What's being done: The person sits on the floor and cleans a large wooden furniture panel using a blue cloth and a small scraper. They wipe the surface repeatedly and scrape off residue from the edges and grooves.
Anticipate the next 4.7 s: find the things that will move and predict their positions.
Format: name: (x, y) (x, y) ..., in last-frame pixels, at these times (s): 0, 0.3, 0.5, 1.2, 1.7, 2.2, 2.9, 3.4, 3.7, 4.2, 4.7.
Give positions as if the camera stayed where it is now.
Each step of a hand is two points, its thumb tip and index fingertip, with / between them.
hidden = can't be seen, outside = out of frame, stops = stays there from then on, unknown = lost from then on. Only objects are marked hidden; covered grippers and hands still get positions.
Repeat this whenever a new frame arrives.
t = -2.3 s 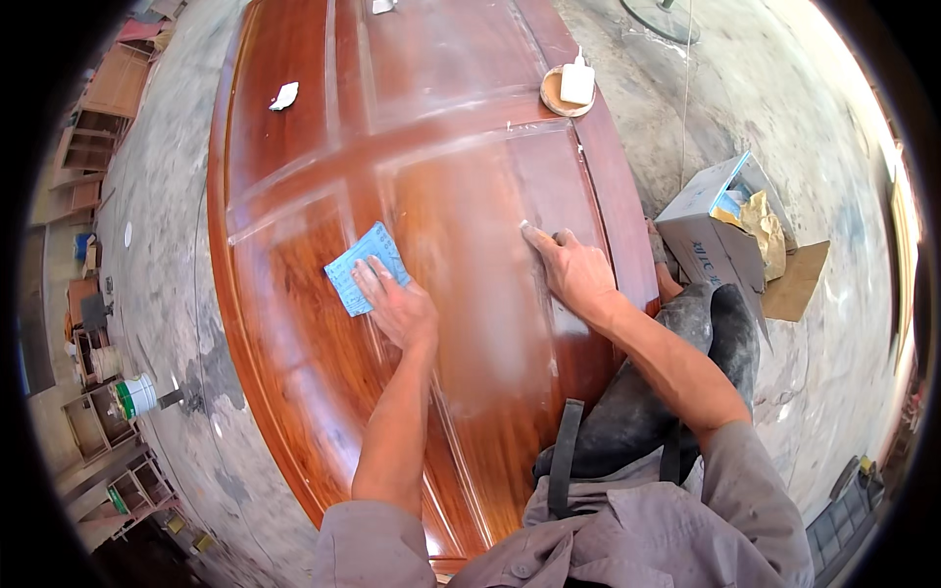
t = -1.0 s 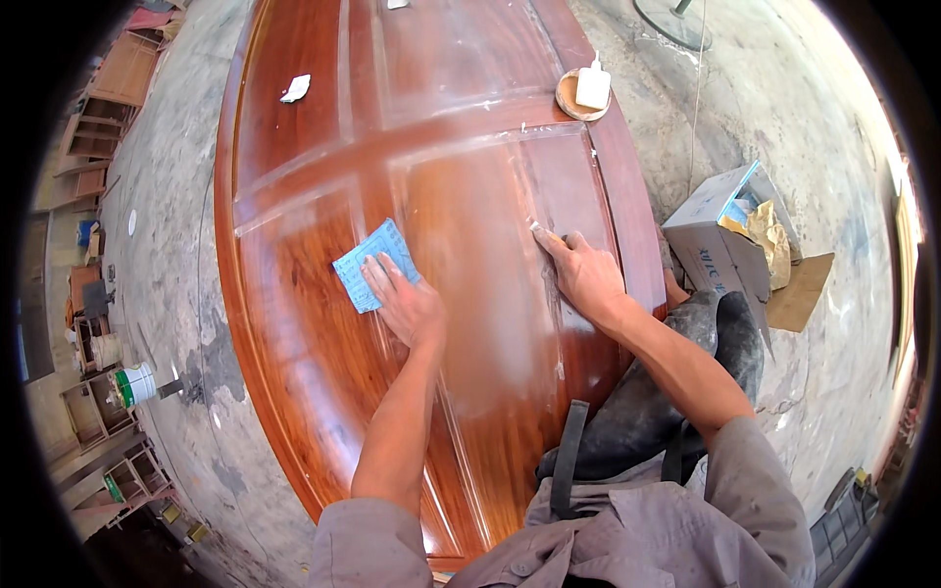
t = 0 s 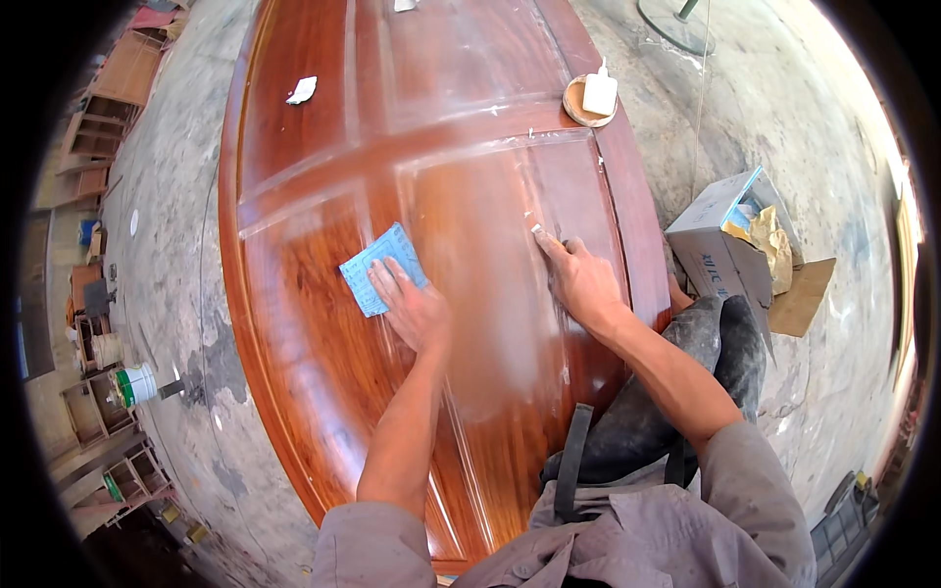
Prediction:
small scraper: (541, 237) (539, 233) (536, 209) (538, 217) (545, 230) (536, 187) (535, 205) (533, 195) (530, 189) (527, 183) (531, 168)
right hand: (561, 261)/(539, 229) (558, 254)/(538, 224) (557, 245)/(536, 216) (559, 247)/(538, 216) (563, 257)/(544, 224) (557, 220)/(537, 192) (555, 229)/(534, 202) (555, 227)/(534, 200) (551, 216)/(531, 189) (548, 202)/(525, 177) (549, 196)/(529, 170)

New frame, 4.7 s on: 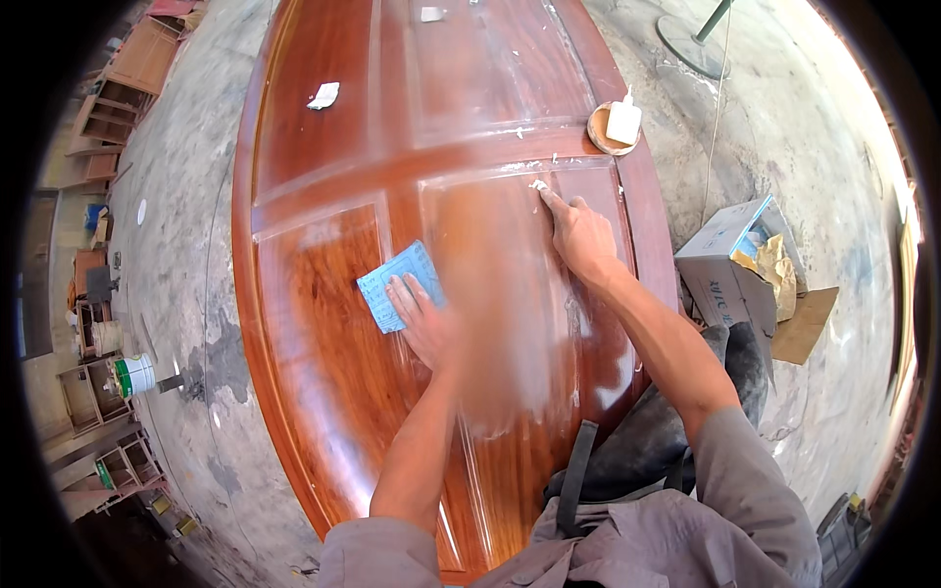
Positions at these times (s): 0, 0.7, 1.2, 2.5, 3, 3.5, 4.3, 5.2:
small scraper: (545, 193) (550, 206) (546, 180) (569, 227) (560, 219) (556, 193) (551, 191) (557, 199)
right hand: (562, 221)/(543, 194) (568, 227)/(549, 199) (564, 206)/(544, 182) (587, 254)/(570, 228) (580, 238)/(561, 210) (581, 222)/(560, 195) stops

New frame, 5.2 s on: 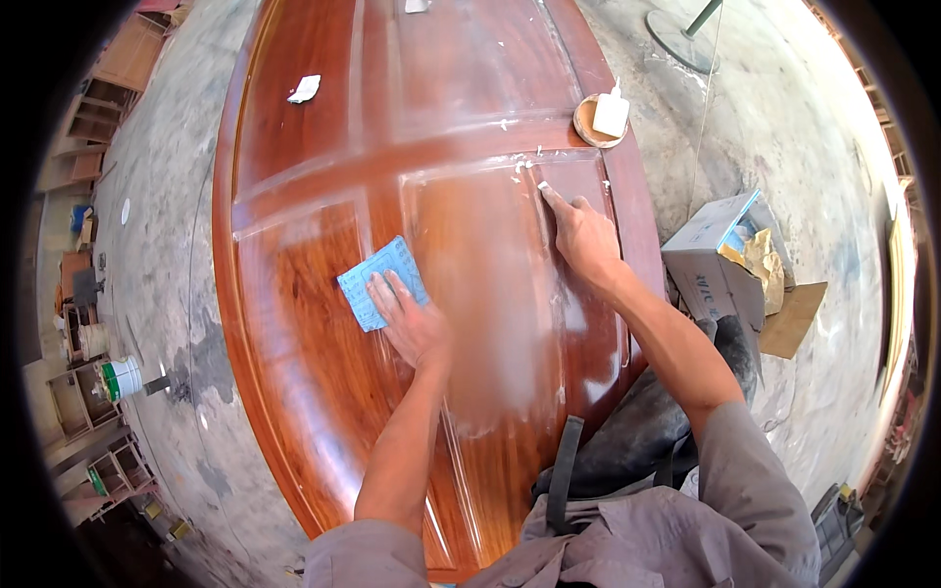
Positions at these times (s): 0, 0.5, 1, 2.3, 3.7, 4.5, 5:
blue cloth: (381, 282) (385, 279) (378, 279) (422, 373) (430, 364) (394, 370) (393, 373)
small scraper: (548, 193) (547, 178) (584, 315) (562, 447) (559, 478) (580, 430) (570, 409)
left hand: (419, 297)/(387, 271) (423, 296)/(392, 269) (419, 290)/(386, 267) (444, 402)/(431, 368) (459, 392)/(437, 358) (427, 384)/(396, 361) (427, 388)/(397, 364)
right hand: (569, 215)/(549, 187) (566, 202)/(549, 180) (596, 340)/(585, 311) (593, 447)/(566, 428) (582, 487)/(572, 454) (584, 449)/(581, 425) (580, 434)/(573, 406)

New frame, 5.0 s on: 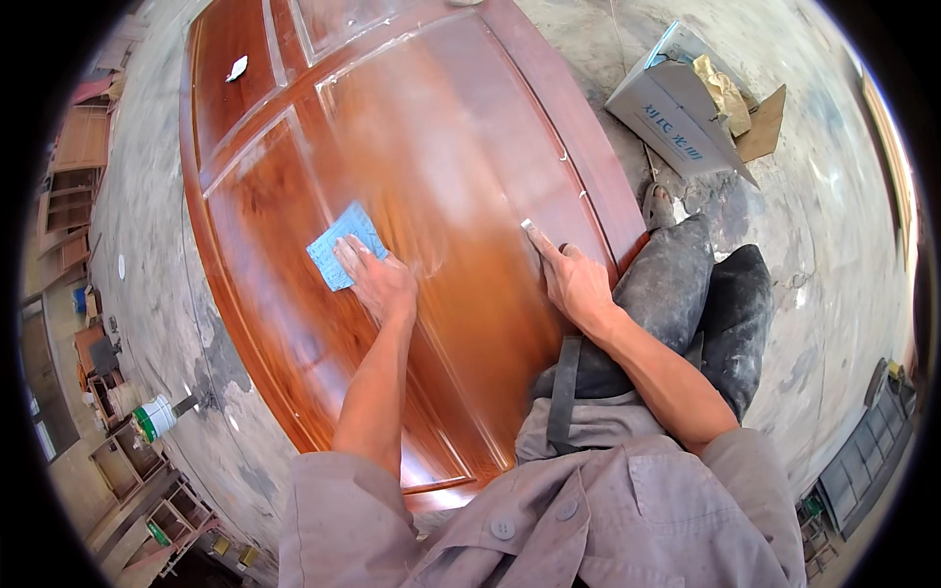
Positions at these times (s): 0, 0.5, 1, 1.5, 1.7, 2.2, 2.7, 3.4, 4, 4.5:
small scraper: (532, 231) (525, 211) (528, 223) (522, 210) (522, 204) (527, 218) (520, 209) (525, 228) (521, 219) (526, 221)
right hand: (554, 259)/(534, 227) (549, 245)/(528, 213) (547, 247)/(529, 218) (546, 243)/(527, 213) (546, 240)/(526, 211) (545, 242)/(524, 212) (542, 243)/(522, 212) (544, 252)/(525, 222) stops

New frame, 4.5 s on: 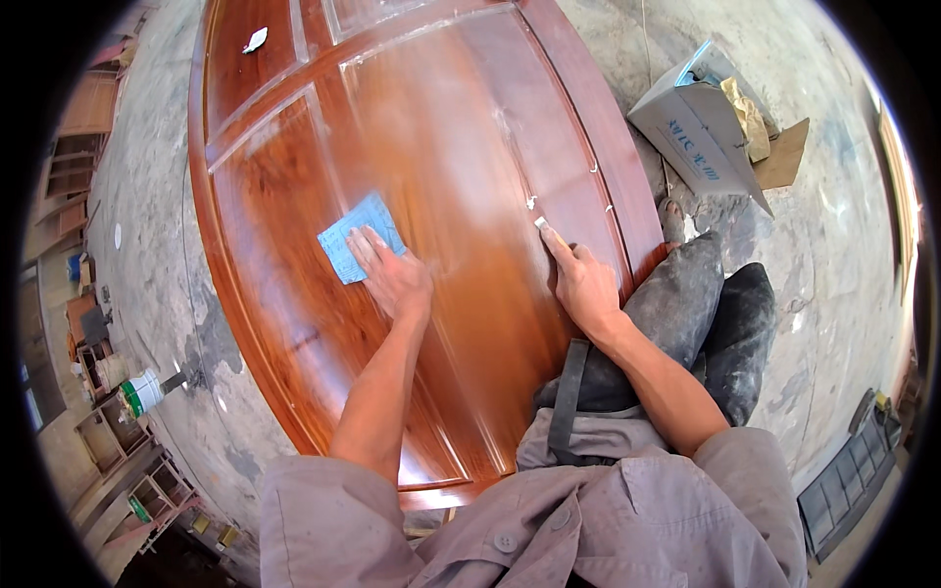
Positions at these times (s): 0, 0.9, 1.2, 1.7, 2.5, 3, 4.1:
small scraper: (545, 228) (534, 198) (539, 226) (532, 208) (537, 209) (537, 204) (533, 200)
right hand: (564, 258)/(544, 226) (550, 223)/(533, 193) (553, 251)/(539, 218) (549, 244)/(535, 211) (553, 236)/(537, 206) (558, 235)/(537, 204) (551, 226)/(534, 198)

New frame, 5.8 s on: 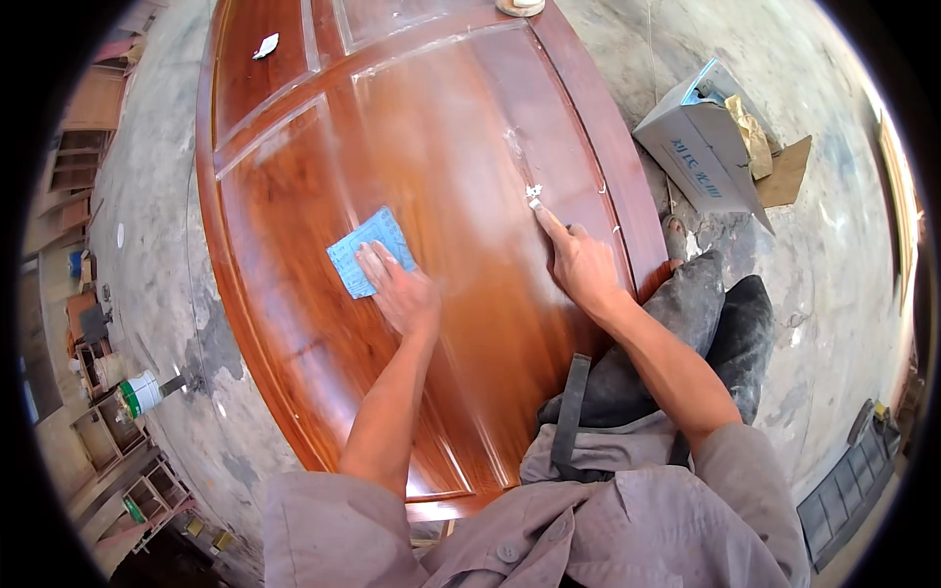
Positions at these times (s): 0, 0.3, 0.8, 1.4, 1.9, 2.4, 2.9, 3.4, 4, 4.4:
small scraper: (540, 210) (541, 221) (539, 194) (535, 190) (534, 194) (549, 204) (542, 197) (536, 171) (531, 167) (527, 178)
right hand: (559, 239)/(541, 210) (559, 244)/(543, 217) (561, 227)/(540, 198) (554, 219)/(534, 192) (554, 219)/(534, 194) (571, 231)/(550, 202) (565, 222)/(544, 192) (556, 204)/(538, 177) (552, 199)/(530, 173) (550, 206)/(533, 183)

